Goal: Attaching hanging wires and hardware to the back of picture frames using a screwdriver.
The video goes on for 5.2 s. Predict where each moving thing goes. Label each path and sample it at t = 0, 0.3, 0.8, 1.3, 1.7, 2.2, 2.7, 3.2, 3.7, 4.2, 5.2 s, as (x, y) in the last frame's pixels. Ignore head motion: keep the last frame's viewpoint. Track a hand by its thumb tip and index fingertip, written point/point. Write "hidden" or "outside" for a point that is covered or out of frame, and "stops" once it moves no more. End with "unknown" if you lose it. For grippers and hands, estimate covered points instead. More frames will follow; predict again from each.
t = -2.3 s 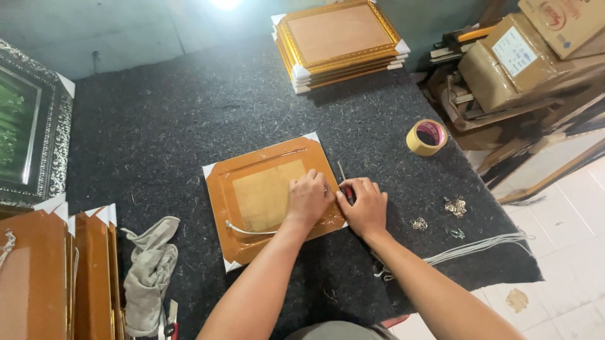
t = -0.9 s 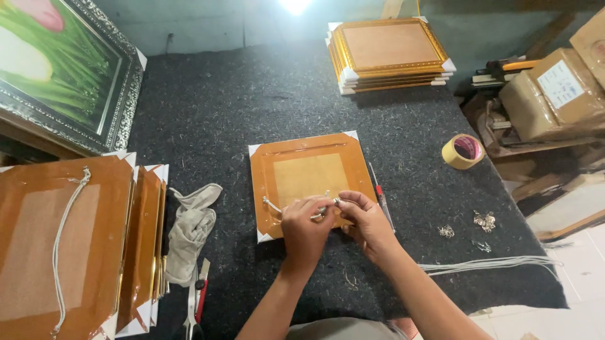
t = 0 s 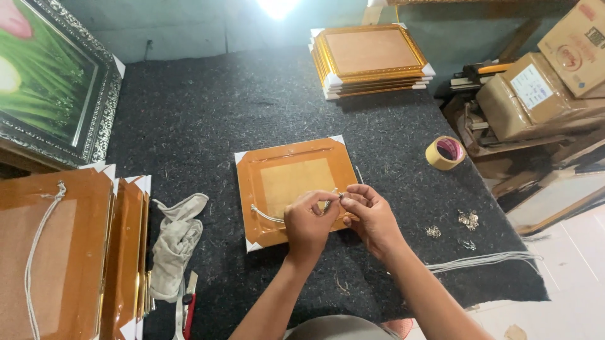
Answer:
knotted white hanging cord with metal hangers: (277, 220) (276, 221) (277, 221) (278, 220) (277, 220) (277, 220) (276, 221) (281, 222) (281, 220) (285, 222) (302, 221)
left hand: (339, 204)/(339, 199) (336, 203)/(337, 198) (336, 201)/(338, 197) (335, 201)/(338, 197) (335, 201)/(338, 199) (334, 200)/(337, 199) (335, 201)/(337, 198) (343, 206)/(338, 194) (337, 204)/(332, 197) (341, 208)/(335, 204) (383, 225)/(376, 228)
right hand: (342, 199)/(347, 190) (340, 198)/(345, 190) (340, 196)/(347, 189) (341, 197)/(342, 188) (340, 197)/(347, 188) (341, 198)/(348, 190) (340, 196)/(347, 188) (345, 203)/(356, 204) (340, 199)/(347, 183) (350, 210)/(356, 201) (449, 228)/(454, 222)

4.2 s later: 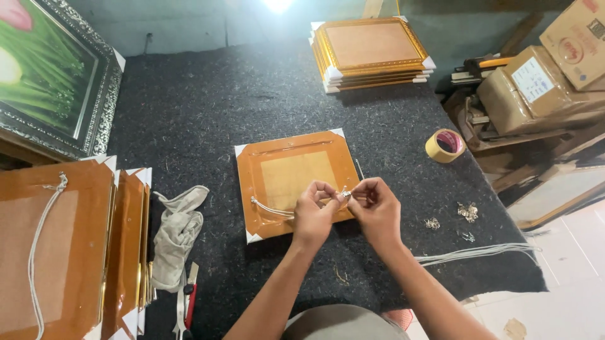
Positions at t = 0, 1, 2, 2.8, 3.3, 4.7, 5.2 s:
screwdriver with clear and red handle: (360, 169) (360, 169) (360, 169) (370, 192) (311, 186) (261, 191) (244, 179)
knotted white hanging cord with metal hangers: (285, 213) (306, 213) (297, 214) stops
left hand: (341, 199)/(335, 195) (382, 216)/(376, 218) (357, 202)/(353, 204) (244, 225)/(261, 238) (246, 202)/(239, 195) (246, 205)/(247, 198) (247, 206)/(243, 196)
right hand: (350, 200)/(356, 192) (449, 218)/(454, 213) (529, 226)/(520, 212) (369, 220)/(372, 188) (324, 201)/(323, 189) (280, 192)/(280, 186) (242, 161)/(258, 157)

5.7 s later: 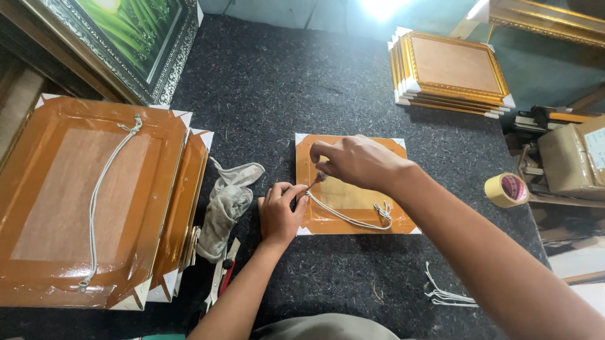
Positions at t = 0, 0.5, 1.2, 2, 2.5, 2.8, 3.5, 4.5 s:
screwdriver with clear and red handle: (320, 177) (321, 171) (321, 171) (322, 169) (330, 163) (324, 170) (327, 168) (317, 181)
right hand: (320, 169)/(319, 160) (311, 156)/(337, 155) (329, 170)/(325, 162) (323, 153)/(323, 147) (340, 161)/(322, 156) (321, 163)/(333, 160) (332, 166)/(315, 146) (314, 171)/(325, 152)

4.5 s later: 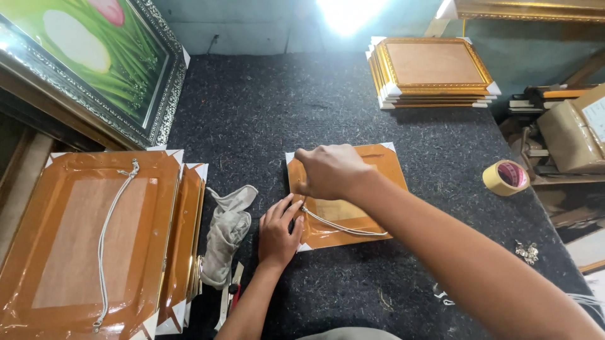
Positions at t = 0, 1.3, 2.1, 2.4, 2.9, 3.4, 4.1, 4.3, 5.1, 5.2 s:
screwdriver with clear and red handle: (306, 196) hidden (304, 185) (304, 196) (308, 187) (313, 187) (311, 192) (318, 187) stops
right hand: (299, 188)/(308, 168) (306, 183)/(315, 180) (310, 186)/(288, 164) (300, 185)/(312, 182) (328, 172)/(308, 179) (310, 167)/(313, 160) (305, 185)/(320, 165) (322, 175)/(324, 170) (327, 168)/(331, 164) (327, 174)/(323, 164)

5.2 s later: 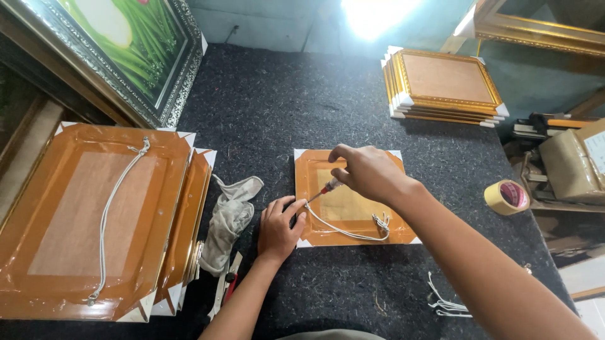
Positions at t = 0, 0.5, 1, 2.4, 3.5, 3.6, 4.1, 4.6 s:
screwdriver with clear and red handle: (330, 186) (328, 185) (332, 183) (334, 184) (343, 193) (349, 194) stops
knotted white hanging cord with metal hangers: (352, 234) (352, 234) (352, 234) (352, 234) (352, 234) (352, 234) (341, 239) (337, 235)
right hand: (338, 173)/(335, 162) (333, 183)/(332, 145) (345, 178)/(342, 165) (350, 176)/(339, 168) (341, 201)/(340, 193) (325, 207)/(324, 200) (312, 209)/(314, 205) (315, 206)/(314, 203)

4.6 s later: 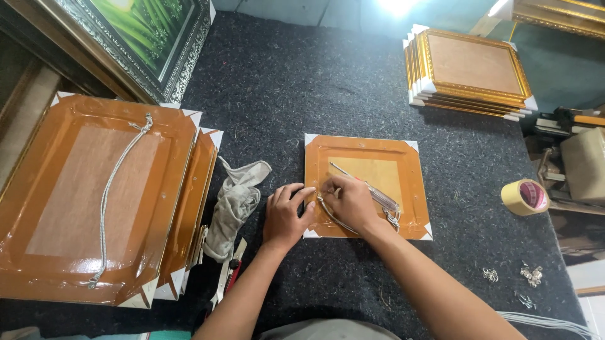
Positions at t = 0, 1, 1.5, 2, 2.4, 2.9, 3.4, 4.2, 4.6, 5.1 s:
knotted white hanging cord with metal hangers: (349, 229) (361, 231) (361, 231) (361, 231) (361, 231) (361, 231) (361, 235) (385, 217) (386, 218) (369, 220)
left hand: (311, 205)/(313, 191) (328, 211)/(344, 226) (528, 307)/(512, 312) (547, 326)/(540, 325) (481, 286)/(477, 286) (424, 266)/(422, 266) (392, 259)/(394, 257) (401, 218)/(400, 226) (400, 218)/(398, 227) (376, 212)/(378, 220)
right hand: (327, 196)/(326, 193) (477, 279)/(476, 274) (579, 329)/(576, 323) (582, 311)/(570, 298) (562, 281)/(551, 272) (426, 233)/(423, 226) (405, 223)/(402, 230) (408, 222)/(407, 218) (406, 223)/(406, 222) (383, 220)/(381, 209)

